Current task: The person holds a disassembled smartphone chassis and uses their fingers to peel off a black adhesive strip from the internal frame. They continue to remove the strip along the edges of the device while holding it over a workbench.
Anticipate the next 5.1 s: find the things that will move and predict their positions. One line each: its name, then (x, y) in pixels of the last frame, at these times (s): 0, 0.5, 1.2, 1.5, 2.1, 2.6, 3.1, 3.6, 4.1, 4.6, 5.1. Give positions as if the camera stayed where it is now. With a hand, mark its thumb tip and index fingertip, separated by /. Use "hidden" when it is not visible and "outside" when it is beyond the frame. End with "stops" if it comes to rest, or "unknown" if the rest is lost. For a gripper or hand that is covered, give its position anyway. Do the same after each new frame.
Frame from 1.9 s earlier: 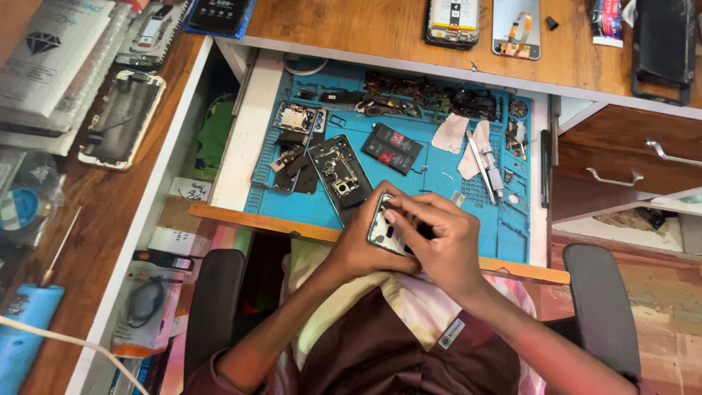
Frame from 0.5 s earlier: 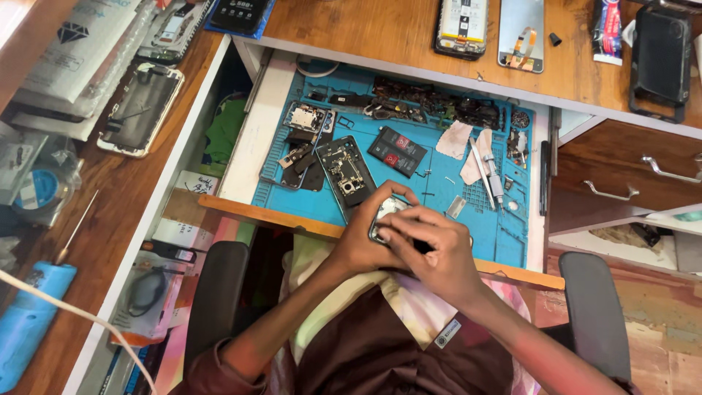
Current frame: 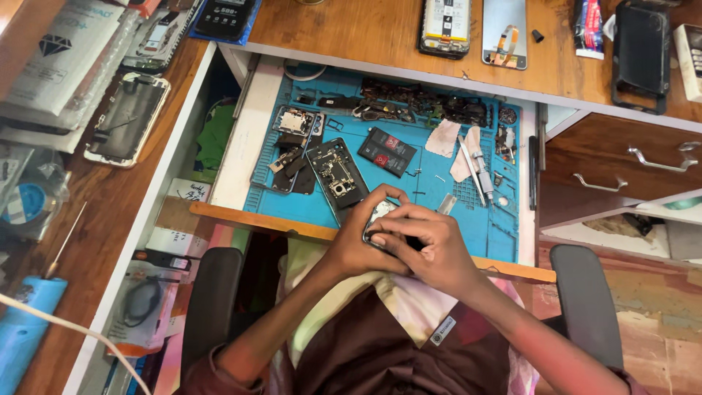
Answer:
smartphone chassis with silver and black inner frame: (388, 226) (412, 255) (393, 251) (394, 255) (394, 256) (391, 257) (385, 262) (382, 255) (382, 253) stops
left hand: (407, 266)/(403, 205) (412, 261)/(398, 171) (350, 189)/(417, 179) (364, 194)/(418, 189) (369, 197)/(412, 210) (367, 198)/(412, 214) (367, 197)/(414, 227) (366, 192)/(404, 208) (364, 188)/(404, 199) (362, 186)/(405, 195) (362, 185)/(398, 194)
right hand: (380, 240)/(374, 227) (393, 222)/(385, 210) (402, 203)/(403, 186) (393, 209)/(395, 190) (394, 206)/(395, 191) (393, 206)/(395, 192) (385, 213)/(384, 198) (381, 220)/(381, 204) (376, 243)/(369, 229) (376, 233)/(374, 216) (366, 254)/(362, 241)

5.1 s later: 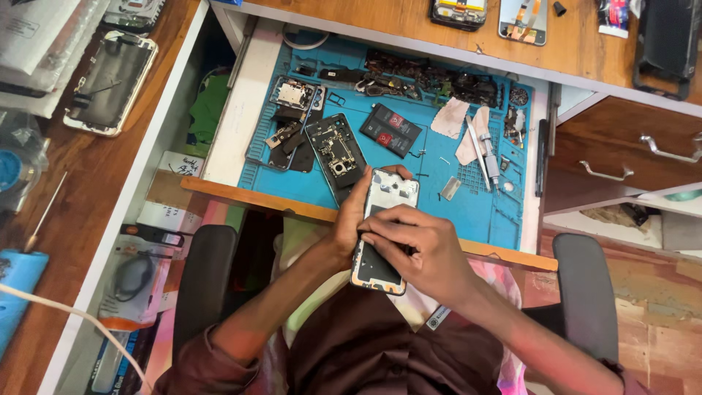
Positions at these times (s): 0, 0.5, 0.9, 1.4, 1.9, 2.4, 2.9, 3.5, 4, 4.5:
small dark scraper blade: hidden (387, 202) (376, 211) (372, 212) (364, 222) (377, 221) (372, 224) (368, 229) (369, 232) (366, 248)
left hand: (366, 166)/(404, 177) (370, 168)/(422, 171) (372, 171)/(420, 171) (373, 170)/(420, 173) (370, 173)/(417, 177) (361, 173)/(391, 150) (355, 173)/(397, 161) (358, 188)/(404, 181) (357, 189)/(401, 186) (358, 190)/(399, 194)
right hand: (369, 240)/(366, 226) (390, 210)/(390, 193) (380, 219)/(381, 203) (379, 221)/(380, 205) (371, 233)/(368, 217) (381, 231)/(381, 215) (377, 231)/(382, 210) (376, 237)/(380, 216) (376, 238)/(379, 220) (372, 252)/(372, 234)

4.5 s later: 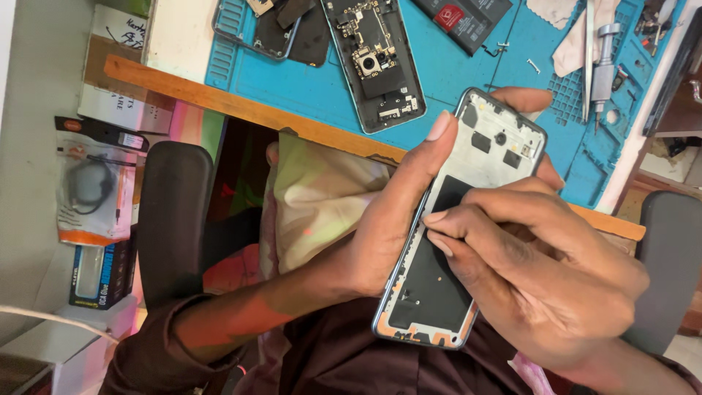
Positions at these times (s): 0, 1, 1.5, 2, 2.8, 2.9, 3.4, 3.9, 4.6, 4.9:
smartphone chassis with silver and black inner frame: (458, 217) (451, 218) (449, 215) (442, 211) (440, 201) (440, 202) (439, 204) (439, 204) (437, 203) (436, 209)
small dark scraper blade: (431, 228) (424, 242) (420, 227) (410, 237) (433, 198) (431, 193) (427, 189) (431, 182) (423, 188) (418, 201)
left hand: (442, 115)/(517, 131) (432, 127)/(501, 140) (432, 118)/(497, 142) (419, 113)/(489, 136) (414, 111)/(484, 126) (417, 109)/(483, 125) (414, 112)/(479, 125) (421, 114)/(482, 129) (414, 112)/(476, 130) (418, 115)/(476, 134)
right hand: (438, 232)/(450, 207) (433, 255)/(444, 219) (428, 230)/(439, 205) (411, 244)/(421, 217) (436, 203)/(449, 174) (433, 201)/(445, 172) (431, 200)/(440, 172) (438, 190)/(447, 163) (430, 198)/(438, 171) (421, 209)/(428, 182)

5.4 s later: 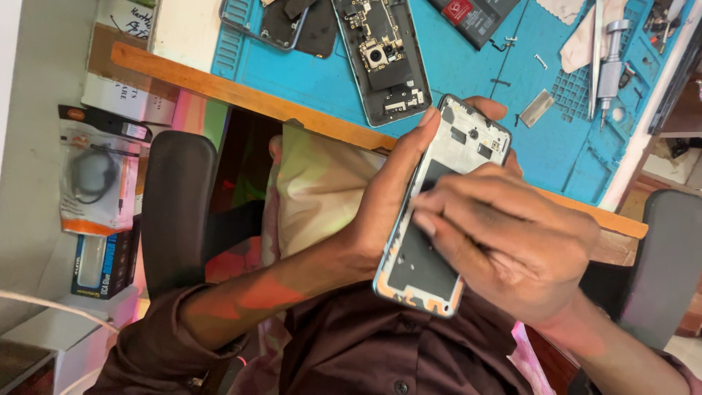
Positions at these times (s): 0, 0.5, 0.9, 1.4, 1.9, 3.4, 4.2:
smartphone chassis with silver and black inner frame: (441, 205) (440, 197) (437, 196) (430, 177) (430, 164) (416, 151) (415, 155)
left hand: (427, 107)/(490, 129) (423, 103)/(486, 126) (419, 94)/(488, 114) (395, 87)/(458, 89) (394, 79)/(454, 69) (383, 74)/(425, 55) (380, 76)/(422, 49)
right hand: (424, 211)/(429, 191) (417, 220)/(424, 198) (403, 240)/(409, 216) (405, 232)/(407, 210) (411, 223)/(410, 197) (389, 223)/(392, 202) (391, 235)/(390, 218)

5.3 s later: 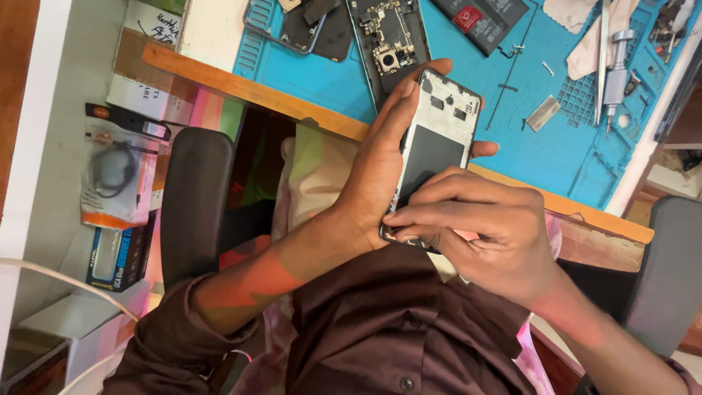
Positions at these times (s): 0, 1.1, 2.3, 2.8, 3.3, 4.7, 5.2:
left hand: (404, 83)/(446, 63) (419, 86)/(461, 71) (417, 93)/(457, 88) (421, 89)/(464, 80) stops
right hand: (439, 222)/(397, 215) (435, 219)/(403, 218) (431, 224)/(406, 226) (450, 201)/(437, 195) (440, 227)/(408, 230) (435, 224)/(408, 222) (438, 221)/(406, 218)

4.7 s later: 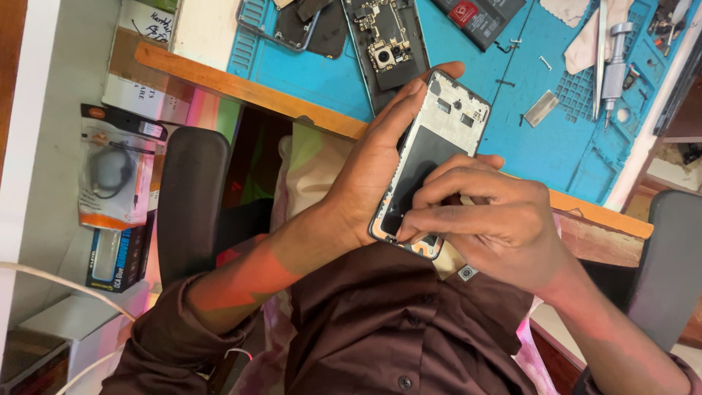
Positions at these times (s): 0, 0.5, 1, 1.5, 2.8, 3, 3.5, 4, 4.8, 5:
smartphone chassis with silver and black inner frame: (429, 163) (428, 165) (428, 165) (434, 166) (452, 109) (460, 109) (484, 142) (491, 138) (506, 107) (485, 128)
left hand: (414, 87)/(459, 72) (415, 86)/(457, 73) (415, 86)/(458, 75) (424, 86)/(470, 73) outside outside (502, 17)/outside (498, 2)/outside (536, 153)/outside (534, 175)/(577, 14)
right hand: (434, 222)/(407, 220) (437, 219)/(404, 216) (438, 222)/(405, 222) (438, 235)/(388, 234) (533, 124)/(541, 115) (533, 116)/(547, 120) (548, 111)/(546, 73) (547, 108)/(556, 71) (641, 116)/(572, 34) (482, 193)/(447, 195)

